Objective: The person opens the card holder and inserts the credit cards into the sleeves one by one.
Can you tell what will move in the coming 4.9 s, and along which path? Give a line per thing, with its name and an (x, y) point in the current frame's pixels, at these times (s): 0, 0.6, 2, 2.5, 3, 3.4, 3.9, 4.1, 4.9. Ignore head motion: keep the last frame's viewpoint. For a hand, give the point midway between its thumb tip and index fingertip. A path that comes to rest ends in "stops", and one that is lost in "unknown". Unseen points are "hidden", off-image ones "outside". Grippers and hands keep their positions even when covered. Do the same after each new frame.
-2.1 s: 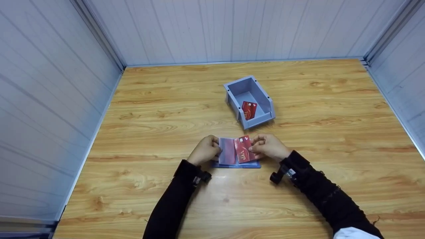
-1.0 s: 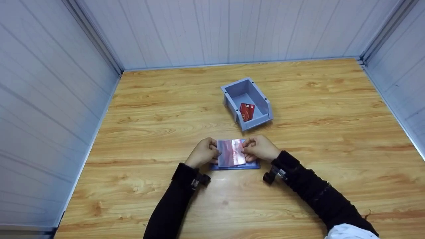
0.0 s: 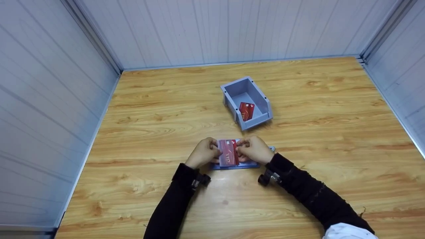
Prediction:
left hand: (218, 149) (219, 149) (227, 150) (229, 153) stops
right hand: (235, 147) (233, 149) (250, 144) (253, 126) (246, 103) (243, 107) stops

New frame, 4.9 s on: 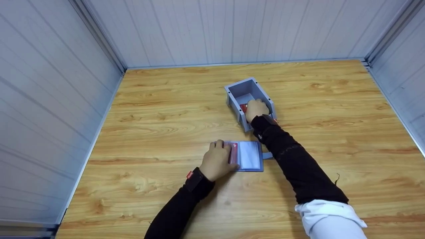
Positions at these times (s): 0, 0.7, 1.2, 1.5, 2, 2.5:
right hand: (246, 109) (247, 108) (247, 108) (248, 108) (250, 99) (254, 102)

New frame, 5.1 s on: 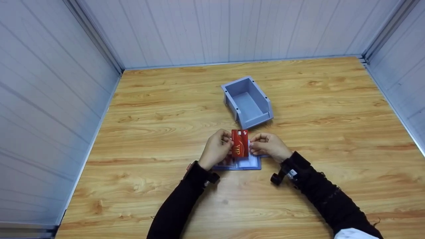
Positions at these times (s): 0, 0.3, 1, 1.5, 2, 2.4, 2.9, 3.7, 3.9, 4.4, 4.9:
red VIP card: (240, 143) (234, 143) (229, 149) (232, 152) (237, 153) (241, 153) (246, 153) stops
left hand: (230, 139) (225, 133) (219, 140) (224, 143) (227, 145) (232, 144) (236, 146) (221, 140) (216, 139) (214, 140) (221, 139)
right hand: (248, 143) (253, 143) (255, 150) stops

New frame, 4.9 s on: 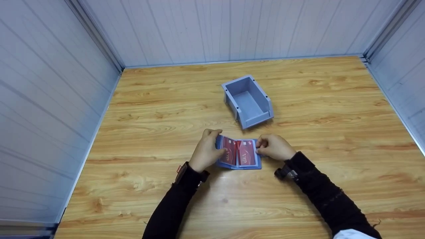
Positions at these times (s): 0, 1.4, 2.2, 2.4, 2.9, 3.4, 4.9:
blue card holder: (238, 154) (247, 152) stops
left hand: (221, 138) (249, 153) (244, 154) stops
right hand: (255, 149) (255, 148) (261, 148) (263, 149) (268, 154) (262, 150) (246, 148)

